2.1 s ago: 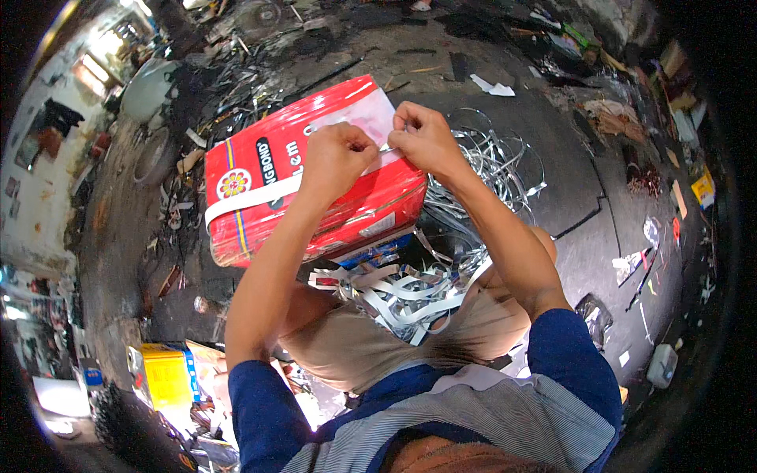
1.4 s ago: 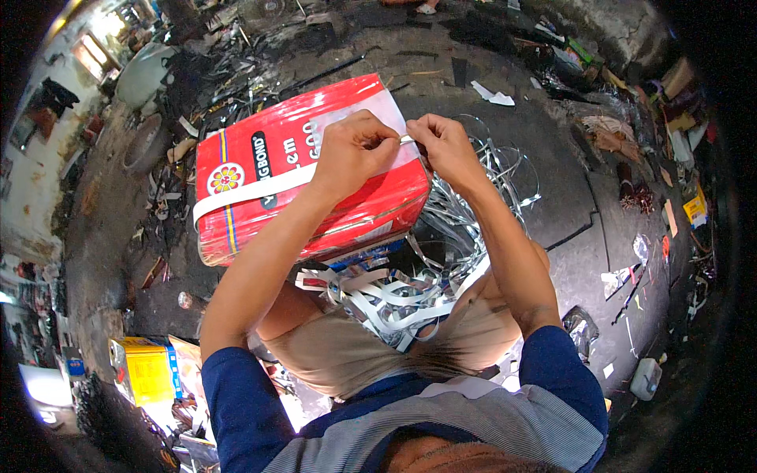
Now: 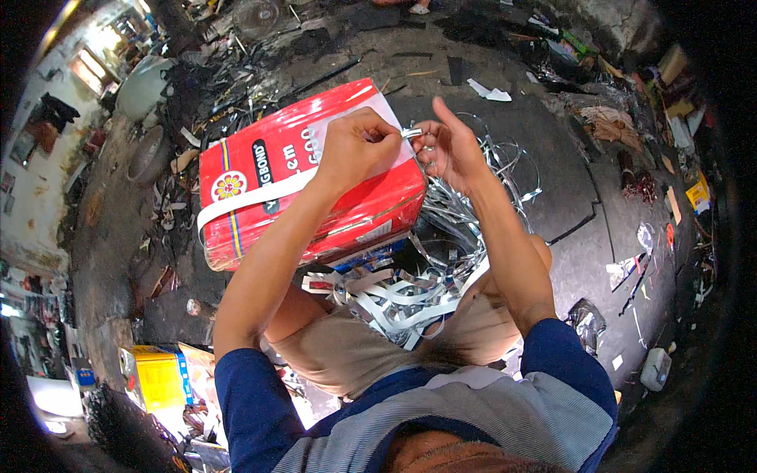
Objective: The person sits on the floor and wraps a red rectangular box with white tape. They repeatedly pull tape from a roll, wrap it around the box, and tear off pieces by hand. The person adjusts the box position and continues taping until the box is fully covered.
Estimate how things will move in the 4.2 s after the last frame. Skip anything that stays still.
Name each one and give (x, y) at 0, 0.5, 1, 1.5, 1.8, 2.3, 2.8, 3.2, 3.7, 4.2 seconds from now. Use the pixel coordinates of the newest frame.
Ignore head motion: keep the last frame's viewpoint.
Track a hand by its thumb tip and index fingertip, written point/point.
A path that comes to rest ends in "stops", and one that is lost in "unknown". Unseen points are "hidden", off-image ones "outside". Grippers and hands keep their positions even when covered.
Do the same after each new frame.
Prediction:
white and silver tape strip: (290, 186) (294, 190) (397, 168) (405, 191) (417, 188) hidden hidden hidden hidden hidden
white and silver tape strip: hidden hidden hidden hidden hidden hidden (419, 248) (414, 255) (281, 188) (276, 186)
left hand: (392, 138)/(392, 136) (393, 143)/(392, 142) (393, 143)/(394, 139) (389, 148)/(395, 142) (395, 164)/(406, 141) (395, 162)/(404, 137) (420, 209)/(448, 184) (376, 270)/(377, 259) (168, 228)/(161, 221) (378, 141)/(370, 130)
right hand: (427, 103)/(414, 133) (400, 118)/(395, 127) (423, 205)/(424, 208) (438, 220)/(443, 217) (472, 215)/(473, 217) (472, 219)/(490, 224) (429, 247)/(428, 248) (442, 265)/(440, 241) (389, 158)/(395, 157) (385, 136)/(386, 127)

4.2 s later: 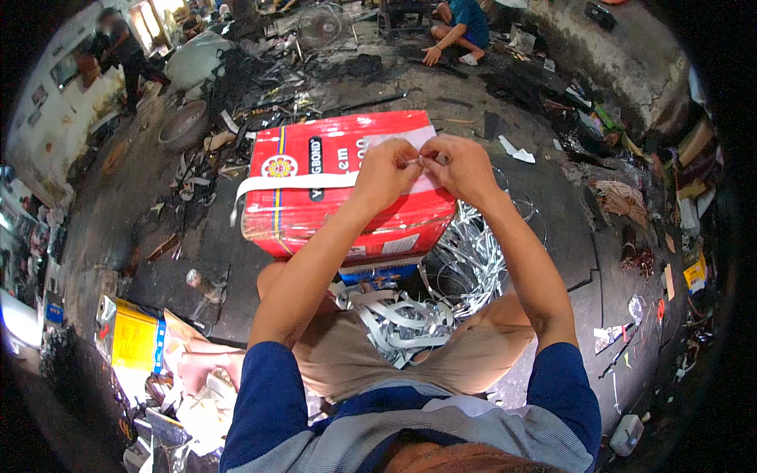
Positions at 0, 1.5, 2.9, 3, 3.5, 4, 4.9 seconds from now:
white and silver tape strip: (319, 181) (317, 181) (329, 195) (330, 192) (420, 205) (427, 220) hidden
left hand: (419, 166)/(414, 155) (413, 167)/(409, 163) (430, 167)/(432, 164) (429, 166)/(430, 162) (429, 165)/(433, 162) (427, 171)/(441, 162) (442, 188)/(449, 153)
right hand: (427, 162)/(429, 155) (426, 161)/(442, 162) (429, 200)/(426, 207) (428, 203)/(425, 210) (436, 255)/(440, 256) (447, 260)/(451, 260) (426, 274)/(428, 272)

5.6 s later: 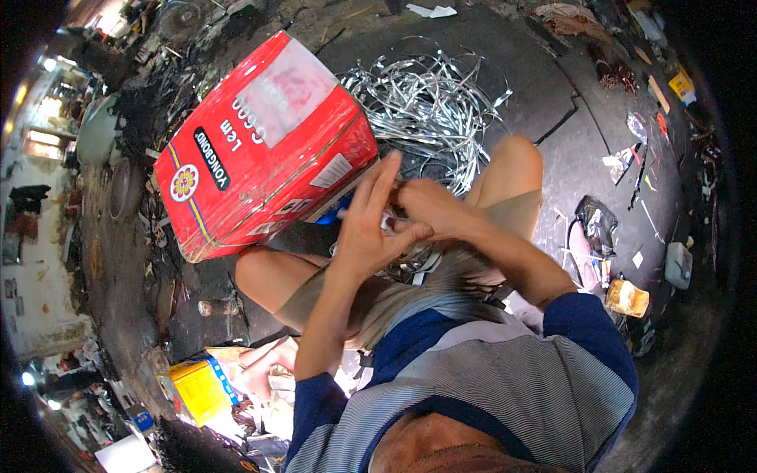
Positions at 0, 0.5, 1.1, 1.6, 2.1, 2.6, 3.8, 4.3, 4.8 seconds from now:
white and silver tape strip: (393, 215) (417, 168) (290, 232) (222, 161) (225, 167) (229, 157) (236, 159) (246, 149) (258, 168)
left hand: (423, 221)/(397, 157) (350, 251)/(333, 242) (217, 268)/(188, 265) (154, 239)/(154, 246) (303, 91)/(296, 81) (313, 99)/(305, 90) (322, 78)/(318, 75) (326, 70)/(325, 68) unknown
right hand: (394, 225)/(388, 207) (464, 137)/(472, 113) (365, 215)/(360, 195) (307, 92)/(315, 85) (315, 89)/(309, 72) (324, 91)/(325, 81) (326, 62)/(341, 72) (328, 24)/(336, 46) (355, 87)/(356, 93)

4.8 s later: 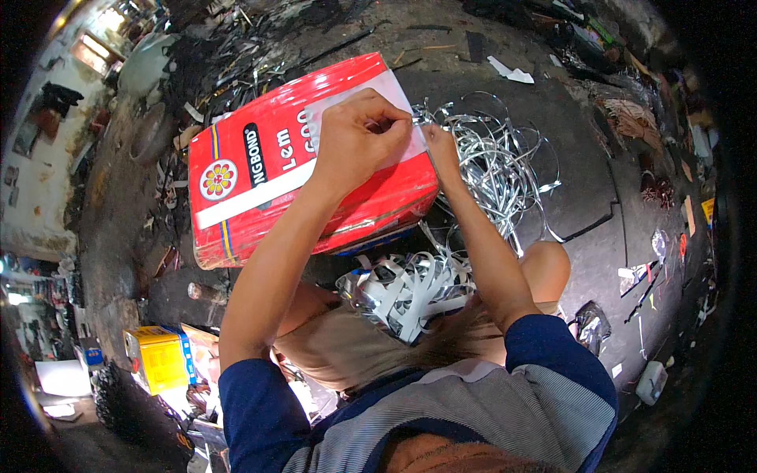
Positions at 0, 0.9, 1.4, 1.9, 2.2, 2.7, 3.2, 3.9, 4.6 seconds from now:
white and silver tape strip: (296, 179) (425, 167) (434, 183) hidden hidden hidden hidden hidden hidden
white and silver tape strip: hidden hidden hidden hidden hidden (475, 198) (309, 185) (263, 182) (267, 168)
right hand: (421, 132)/(418, 137) (442, 205)/(449, 204) (462, 205)/(464, 208) (468, 208)/(467, 214) (447, 241)/(453, 238) (478, 208)/(482, 201) (432, 170)/(441, 176) (388, 129)/(389, 110) (407, 131)/(408, 121)

